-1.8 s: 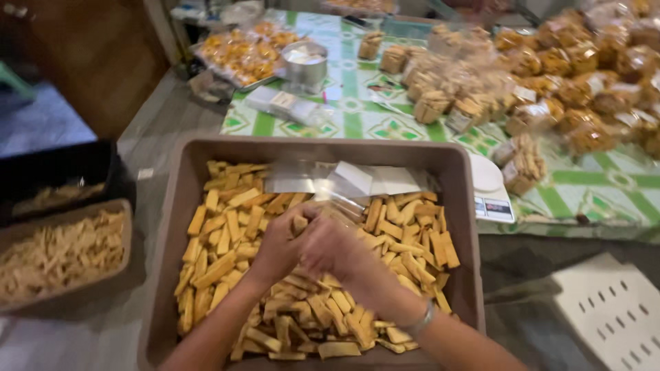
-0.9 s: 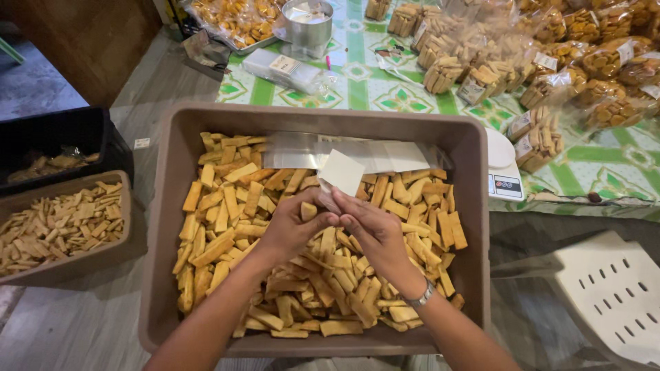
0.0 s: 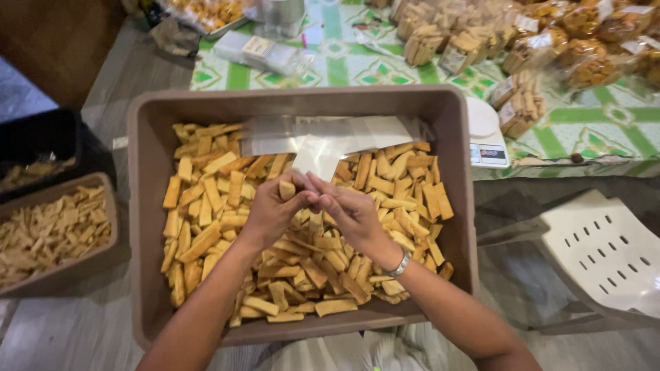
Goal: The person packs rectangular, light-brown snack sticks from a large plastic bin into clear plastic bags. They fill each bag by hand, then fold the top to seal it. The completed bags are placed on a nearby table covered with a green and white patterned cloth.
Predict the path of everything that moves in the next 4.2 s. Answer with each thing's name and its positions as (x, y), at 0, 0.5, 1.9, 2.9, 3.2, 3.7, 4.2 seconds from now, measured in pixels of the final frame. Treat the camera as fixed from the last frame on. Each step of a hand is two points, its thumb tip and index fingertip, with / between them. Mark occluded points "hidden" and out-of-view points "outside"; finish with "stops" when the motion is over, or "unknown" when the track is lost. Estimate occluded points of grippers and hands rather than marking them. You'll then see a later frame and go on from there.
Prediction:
clear plastic bag with label: (316, 161) (321, 159) (332, 166) (299, 177) (272, 212) (283, 226) (313, 225)
single snack stick: (287, 190) (286, 184) (274, 183) hidden hidden hidden hidden
left hand: (314, 193)/(311, 197) (314, 190)/(313, 191) (289, 176)/(277, 177) (314, 193)/(315, 147) (309, 195)/(304, 160) (330, 229)/(331, 193) (354, 222)/(380, 217)
right hand: (320, 201)/(313, 175) (326, 196)/(314, 173) (330, 198)/(317, 191) (296, 246)/(265, 234) (263, 308)/(231, 293) (335, 178)/(324, 175) (356, 181)/(327, 156)

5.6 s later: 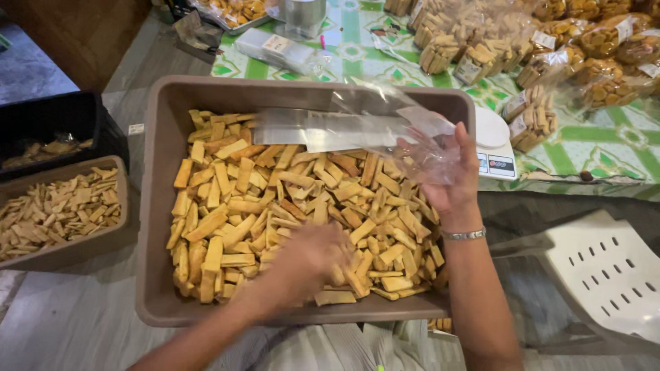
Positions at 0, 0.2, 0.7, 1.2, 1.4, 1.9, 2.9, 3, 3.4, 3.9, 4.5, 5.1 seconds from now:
clear plastic bag with label: (402, 134) (395, 141) (388, 142) (389, 143) (388, 142) (383, 150) (387, 149) (384, 148) (380, 149) (377, 153) stops
pair of snack sticks: hidden hidden (266, 180) (283, 203) hidden hidden hidden hidden hidden hidden hidden hidden
handful of snack sticks: hidden hidden hidden hidden hidden hidden hidden hidden (300, 284) (303, 280) (302, 275) (292, 245)
left hand: (335, 259)/(350, 256) (327, 268)/(355, 266) (275, 186)/(276, 160) (283, 172)/(298, 171) (320, 222)/(317, 195) (310, 251)/(329, 239) (322, 303)/(312, 253) (320, 306)/(312, 258) (288, 303)/(312, 278) (322, 317)/(315, 275) (305, 308)/(312, 285) (292, 275)/(298, 252)
right hand: (465, 126)/(428, 120) (457, 133)/(423, 123) (454, 134)/(421, 124) (455, 133)/(422, 124) (453, 135)/(421, 126) (446, 138)/(415, 130) (449, 135)/(418, 128) (449, 136)/(417, 129) (444, 136)/(411, 131) (441, 137)/(409, 133) stops

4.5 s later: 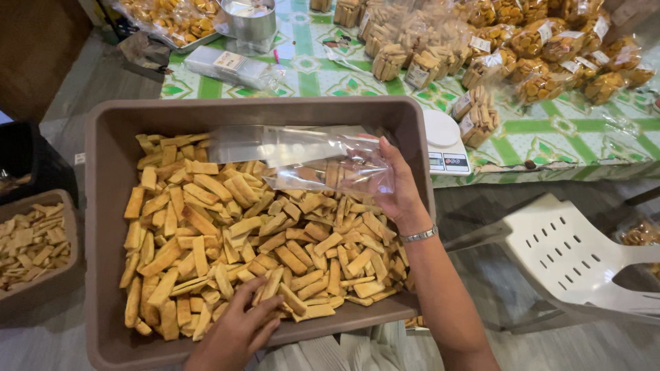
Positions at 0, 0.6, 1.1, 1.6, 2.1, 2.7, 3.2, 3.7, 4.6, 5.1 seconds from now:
clear plastic bag with label: (330, 162) (328, 158) (312, 192) (303, 205) (314, 209) (337, 158) (328, 172) (327, 173) (327, 165) (313, 189)
handful of snack sticks: (270, 291) (254, 262) (293, 185) (321, 210) (334, 206) (358, 179) (350, 187) (348, 188) (352, 184) (336, 202)
handful of snack sticks: hidden hidden hidden hidden hidden hidden hidden (265, 266) (216, 148) (263, 190)
left hand: (276, 325)/(281, 299) (257, 292)/(261, 268) (283, 206)/(299, 181) (322, 233)/(329, 208) (290, 240)/(305, 221) (275, 240)/(281, 227) (265, 258)/(274, 238) (247, 284)/(263, 257) (219, 161)/(217, 120) (264, 211)/(279, 178)
right hand: (387, 141)/(358, 139) (387, 139)/(358, 139) (358, 155)/(329, 158) (348, 174)/(315, 166) (355, 168)/(325, 166) (400, 136)/(365, 132) (386, 143)/(355, 142) (384, 144)/(349, 144) (389, 143)/(357, 144) (364, 154)/(331, 161)

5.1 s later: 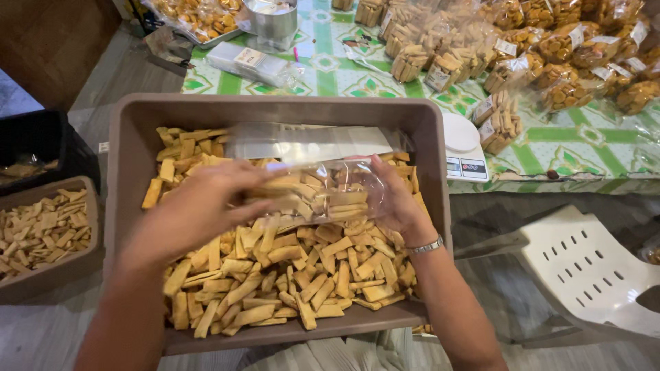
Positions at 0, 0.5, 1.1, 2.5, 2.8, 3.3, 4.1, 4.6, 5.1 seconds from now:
clear plastic bag with label: (325, 191) (315, 203) (324, 198) (355, 154) (357, 156) stops
handful of snack sticks: (348, 204) (338, 219) hidden hidden hidden hidden hidden hidden hidden
handful of snack sticks: (276, 190) (319, 197) (340, 192) (384, 168) stops
left hand: (276, 210)/(292, 179) (317, 224)/(339, 182) (281, 202)/(327, 183) (327, 225)/(327, 219) (356, 234)/(352, 223) (305, 197)/(300, 188) (291, 209)/(290, 199) (295, 206)/(302, 194) (297, 212)/(300, 200)
right hand: (378, 158)/(345, 163) (360, 167)/(331, 178) (372, 171)/(342, 161) (417, 144)/(389, 142) stops

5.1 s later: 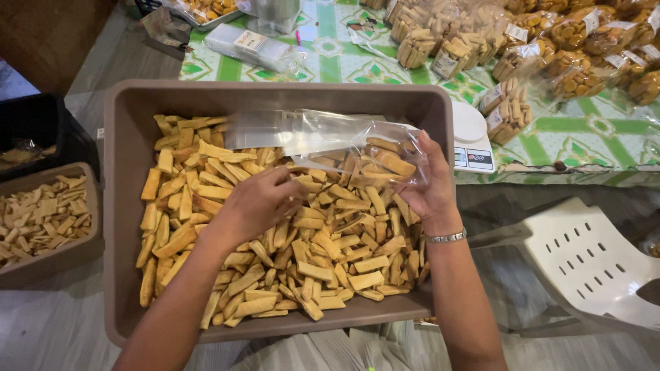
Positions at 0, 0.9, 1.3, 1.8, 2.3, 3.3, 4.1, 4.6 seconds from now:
clear plastic bag with label: (359, 148) (357, 149) (355, 150) (359, 148) (367, 142) stops
handful of snack sticks: hidden hidden hidden hidden hidden hidden (304, 194) (334, 198)
left hand: (300, 202)/(303, 190) (306, 210)/(304, 194) (296, 202)/(305, 192) (295, 213)/(303, 191) (328, 220)/(334, 198) (353, 206)/(372, 199) (288, 199)/(303, 193) (328, 222)/(353, 197)
right hand: (426, 137)/(394, 134) (422, 136)/(391, 133) (420, 136)/(394, 132) (424, 136)/(394, 131) (432, 133)/(399, 128) stops

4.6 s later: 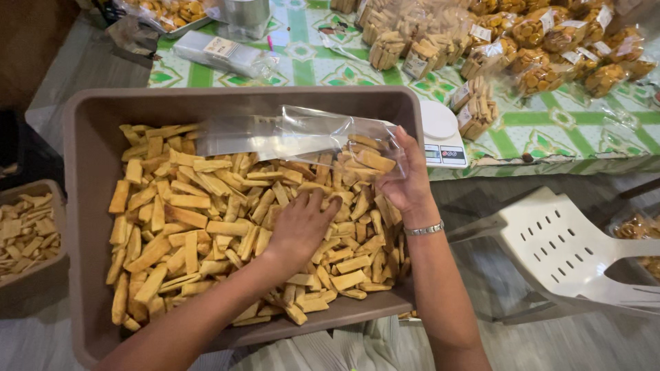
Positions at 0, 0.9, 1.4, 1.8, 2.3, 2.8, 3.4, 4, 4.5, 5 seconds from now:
clear plastic bag with label: (343, 144) (345, 146) (340, 148) (339, 150) (338, 150) (338, 150) (337, 151) (309, 181) (277, 200) (284, 203)
handful of snack sticks: (371, 158) (374, 160) (371, 159) (370, 161) (371, 161) (371, 162) (369, 162) (330, 186) hidden hidden
handful of snack sticks: (312, 201) (283, 182) (277, 189) (283, 199) (291, 209) (302, 211) (241, 156) (237, 178) (289, 190) (306, 194)
left hand: (308, 225)/(332, 198) (284, 191)/(294, 171) (291, 214)/(285, 171) (291, 220)/(297, 188) (290, 232)/(290, 202) (309, 233)/(322, 199) (254, 181)/(253, 149) (248, 199)/(258, 154) (301, 212)/(295, 174) (310, 217)/(313, 175)
right hand: (403, 132)/(376, 130) (404, 133)/(375, 130) (398, 132)/(374, 129) (397, 133)/(371, 131) (397, 133)/(371, 131) (397, 133)/(373, 131) (396, 133)/(372, 130) (354, 155)/(335, 155) (330, 172)/(302, 180) (329, 171)/(302, 170)

